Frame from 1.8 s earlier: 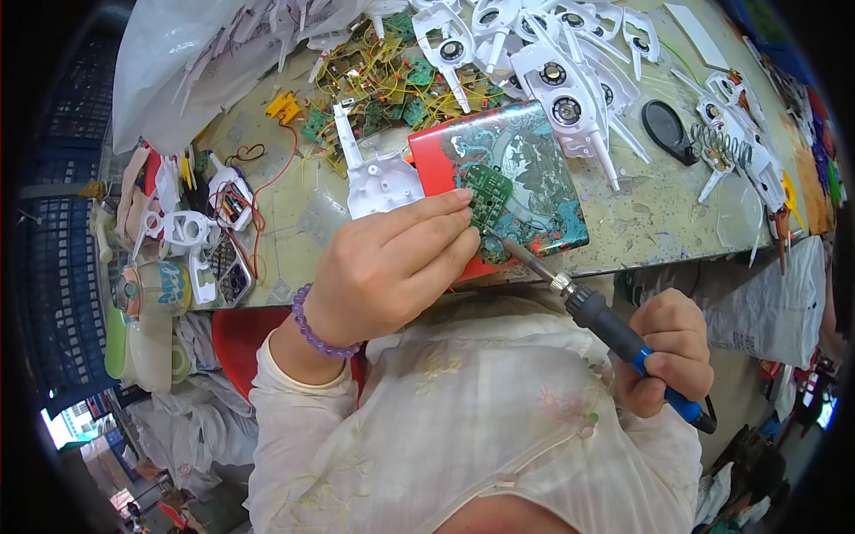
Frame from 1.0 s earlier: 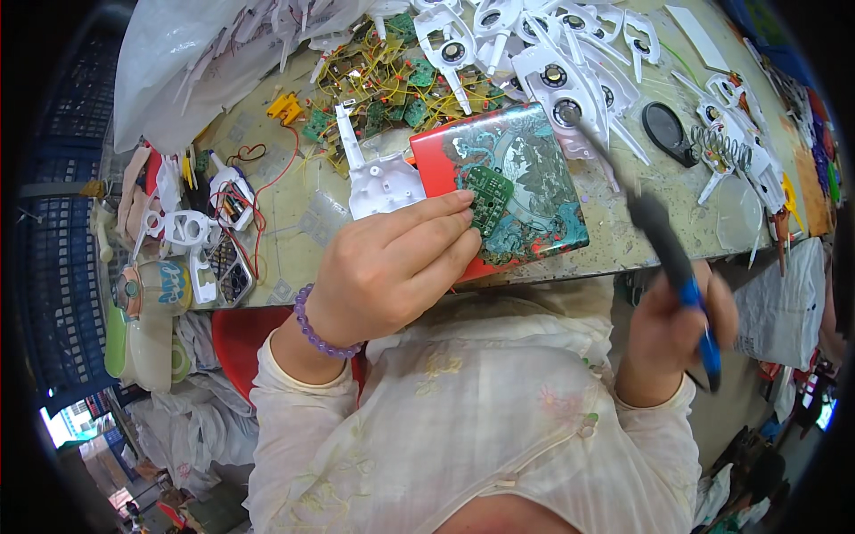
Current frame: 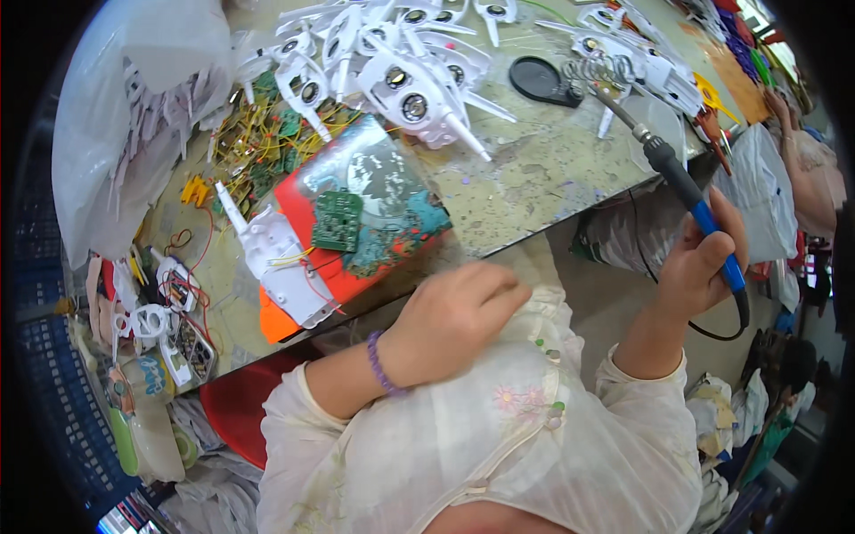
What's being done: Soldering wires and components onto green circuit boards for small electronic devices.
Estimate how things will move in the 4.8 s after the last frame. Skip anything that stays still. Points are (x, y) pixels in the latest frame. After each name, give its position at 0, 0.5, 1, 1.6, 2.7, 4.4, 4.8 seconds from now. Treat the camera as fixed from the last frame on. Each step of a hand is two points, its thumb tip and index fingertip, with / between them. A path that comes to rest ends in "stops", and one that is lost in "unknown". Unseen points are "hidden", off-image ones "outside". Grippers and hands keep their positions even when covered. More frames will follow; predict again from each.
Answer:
blue and black soldering iron: (677, 178) (701, 207) (698, 212) (671, 246) (679, 229) (508, 263) (512, 273)
left hand: (506, 306)/(521, 291) (542, 195)/(539, 188) (552, 194)/(549, 180) (555, 178)/(537, 159) (550, 189)/(551, 175) (345, 233)/(326, 208) (347, 235)/(327, 209)
right hand: (718, 242)/(710, 181) (739, 258)/(721, 216) (734, 264)/(718, 226) (726, 280)/(696, 263) (735, 258)/(709, 250) (582, 314)/(571, 265) (578, 344)/(570, 289)

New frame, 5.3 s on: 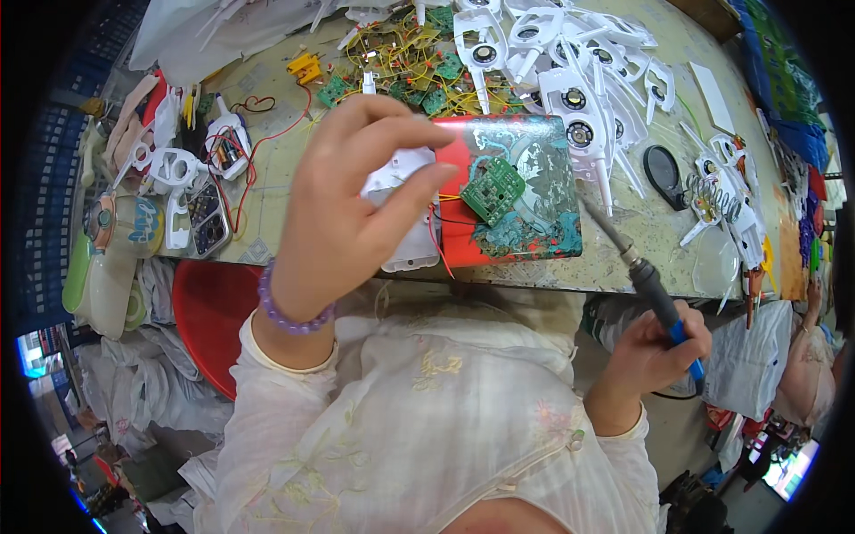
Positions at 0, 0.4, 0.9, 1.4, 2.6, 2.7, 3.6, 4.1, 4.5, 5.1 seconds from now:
blue and black soldering iron: (655, 294) (656, 262) (645, 271) (644, 311) (602, 308) (599, 308) (568, 308) (586, 312) (585, 308) (647, 300)
green circuit board with yellow wires: (493, 191) (493, 191) (506, 187) (510, 187) (463, 198) (463, 197) (467, 191) (469, 188) (466, 189) (479, 192)
left hand: (439, 188)/(442, 153) (435, 238)/(443, 221) (469, 215)/(482, 206) (474, 220)/(480, 216) (434, 241)/(441, 227) (434, 242)/(440, 228) unknown
right hand: (696, 356)/(683, 321) (709, 322)/(686, 287) (698, 335)/(682, 294) (678, 389)/(672, 340) (654, 395)/(652, 341) (651, 398)/(649, 342) (599, 411)/(618, 356) (602, 417)/(624, 362) (611, 410)/(628, 356) (679, 384)/(679, 342)

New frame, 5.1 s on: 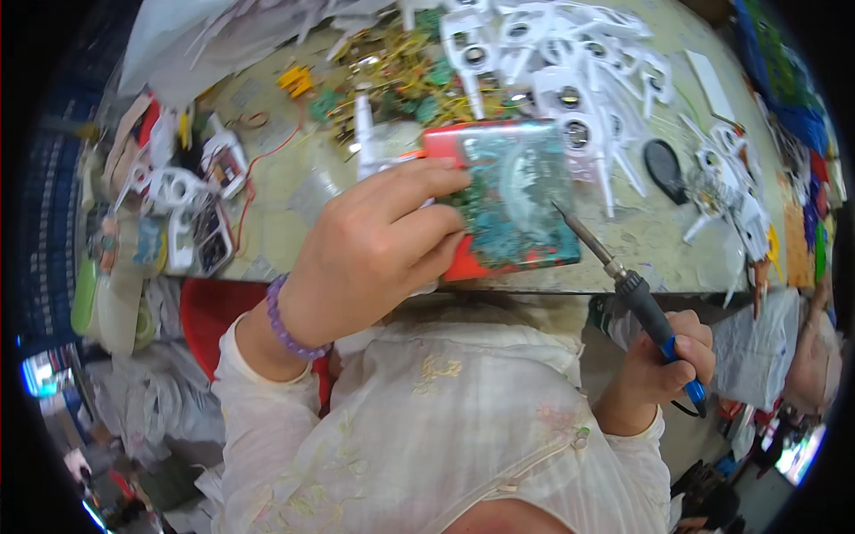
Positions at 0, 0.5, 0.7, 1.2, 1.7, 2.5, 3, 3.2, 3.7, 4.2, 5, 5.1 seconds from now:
blue and black soldering iron: (641, 303) (753, 230) (732, 201) stops
green circuit board with yellow wires: (466, 203) (448, 206) (457, 194) (389, 218) (367, 245) (344, 233) (330, 226) (334, 230) (380, 256) (361, 249) (378, 251) (379, 253)
white front casing with speaker: (576, 135) (576, 135) (576, 135) (576, 135) (576, 135) (572, 139) (582, 117) (604, 76) (523, 222) (532, 184) (495, 193) (494, 195)
white front casing with speaker: (568, 97) (568, 97) (568, 97) (568, 97) (568, 97) (568, 97) (536, 83) (552, 67) (546, 78) stops
left hand: (443, 233)/(444, 222) (452, 258)/(435, 179) (474, 216)/(430, 168) (390, 249)/(380, 179) (373, 281)/(347, 223) (401, 220)/(392, 199) (368, 207)/(361, 185) (372, 212)/(368, 185) (414, 239)/(414, 232) (357, 202)/(348, 190) (421, 232)/(419, 223) (426, 233)/(424, 224)
right hand: (679, 384)/(678, 340) (792, 243)/(775, 241) (754, 192)/(744, 195) (603, 265)/(617, 246) (436, 159)/(429, 130) (591, 193)/(604, 186) (625, 167)/(635, 163) (622, 142)/(614, 130) (559, 140)/(521, 115) (588, 226)/(571, 210) (519, 200)/(490, 185) (512, 204)/(483, 193)

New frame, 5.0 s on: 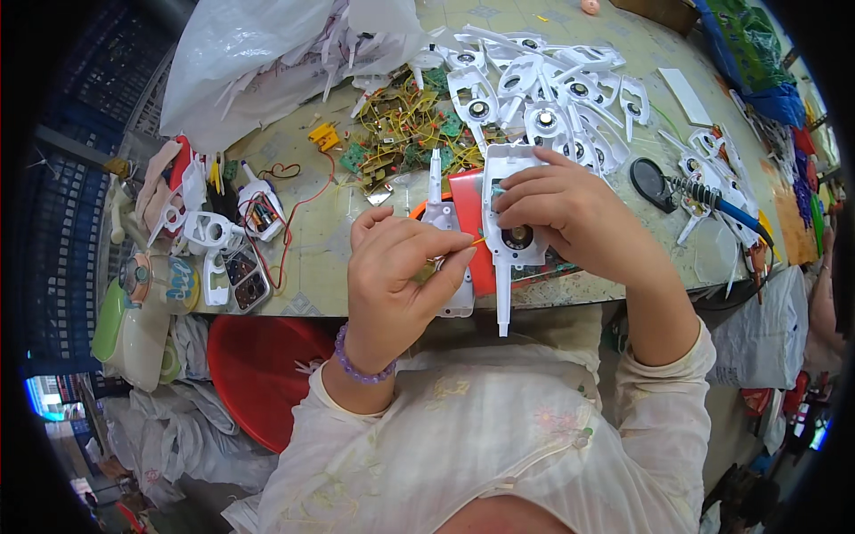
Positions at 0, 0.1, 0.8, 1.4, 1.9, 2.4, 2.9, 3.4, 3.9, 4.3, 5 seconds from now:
blue and black soldering iron: (711, 200) (711, 200) (711, 200) (711, 200) (711, 200) (711, 200) (711, 200) (730, 210) (641, 277) (627, 264) (620, 295)
white front casing with speaker: (514, 220) (514, 221) (512, 197) (512, 197) (509, 213) stops
left hand: (458, 255)/(457, 246) (462, 255)/(462, 246) (469, 254)/(468, 238) (484, 287)/(484, 274) (480, 264)/(482, 250) (497, 250)/(505, 237) stops
right hand: (533, 225)/(510, 214) (528, 228)/(505, 220) (499, 257)/(496, 242) (504, 289)/(511, 273) (506, 303)/(534, 220) (549, 274)/(540, 206) (706, 249)/(720, 251) (755, 214)/(753, 212) (710, 337)/(702, 313) (677, 325)/(672, 305) (631, 381)/(646, 361)

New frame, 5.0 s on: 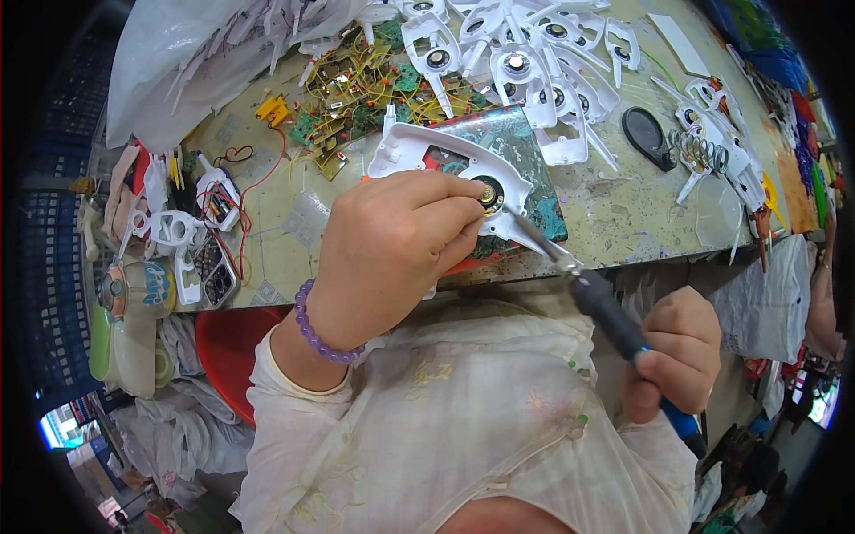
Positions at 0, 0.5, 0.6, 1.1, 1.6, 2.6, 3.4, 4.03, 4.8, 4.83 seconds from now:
blue and black soldering iron: (608, 314) (598, 199) (591, 192) (571, 207) (564, 226) (618, 265) (612, 277) (772, 224) (718, 235) (718, 235)
white front casing with speaker: (472, 183) (469, 184) (466, 186) (455, 192) (453, 187) (452, 190) (452, 190) (452, 190) (441, 188) (442, 186)
left hand: (467, 218)/(470, 208) (461, 228)/(473, 213) (440, 241)/(461, 218) (435, 246)/(432, 227) (448, 238)/(445, 222) (458, 231)/(452, 228) (454, 238)/(451, 226) (451, 235)/(451, 232) (429, 237)/(405, 224) (402, 240)/(376, 231)
right hand: (624, 384)/(642, 361) (552, 266)/(586, 241) (542, 259)/(579, 239) (533, 272)/(572, 250) (529, 298)/(566, 270) (685, 321)/(662, 281) (654, 342)/(655, 304) (807, 246)/(800, 242) (519, 265)/(516, 245) (519, 263)/(515, 246)

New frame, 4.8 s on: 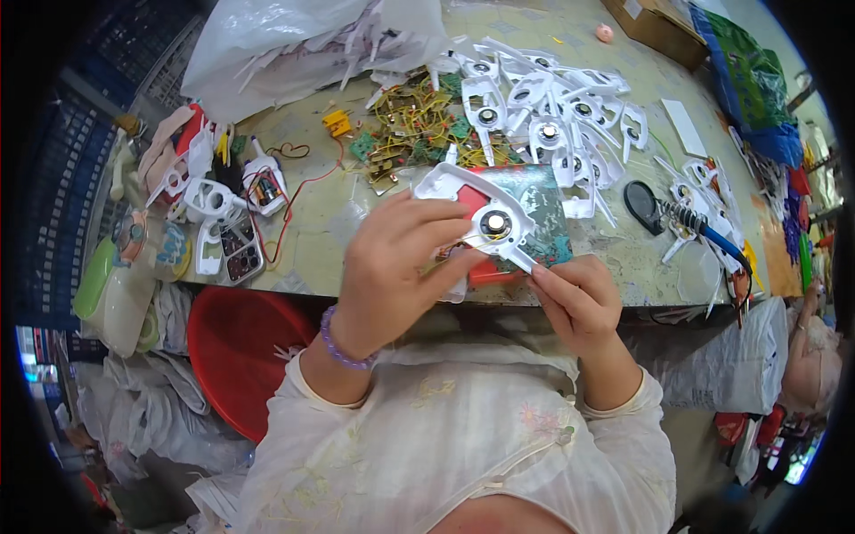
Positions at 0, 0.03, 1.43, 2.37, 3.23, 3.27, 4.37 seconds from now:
white back casing with red wire: (452, 283) (452, 283) hidden (436, 254) (278, 341) (279, 340) (301, 346)
white front casing with speaker: (484, 215) (485, 214) hidden (444, 232) (291, 320) (291, 319) (305, 350)
left hand: (472, 248)/(457, 234) (449, 247)/(432, 236) (376, 288)/(373, 267) (454, 288)/(399, 201) (282, 323)/(287, 281) (283, 323)/(289, 280) (266, 332)/(254, 340)
right hand: (530, 288)/(533, 267) (531, 286)/(533, 267) (351, 303)/(355, 273) (437, 159)/(439, 162) (365, 238)/(355, 208) (367, 243)/(358, 213) (496, 352)/(487, 335)

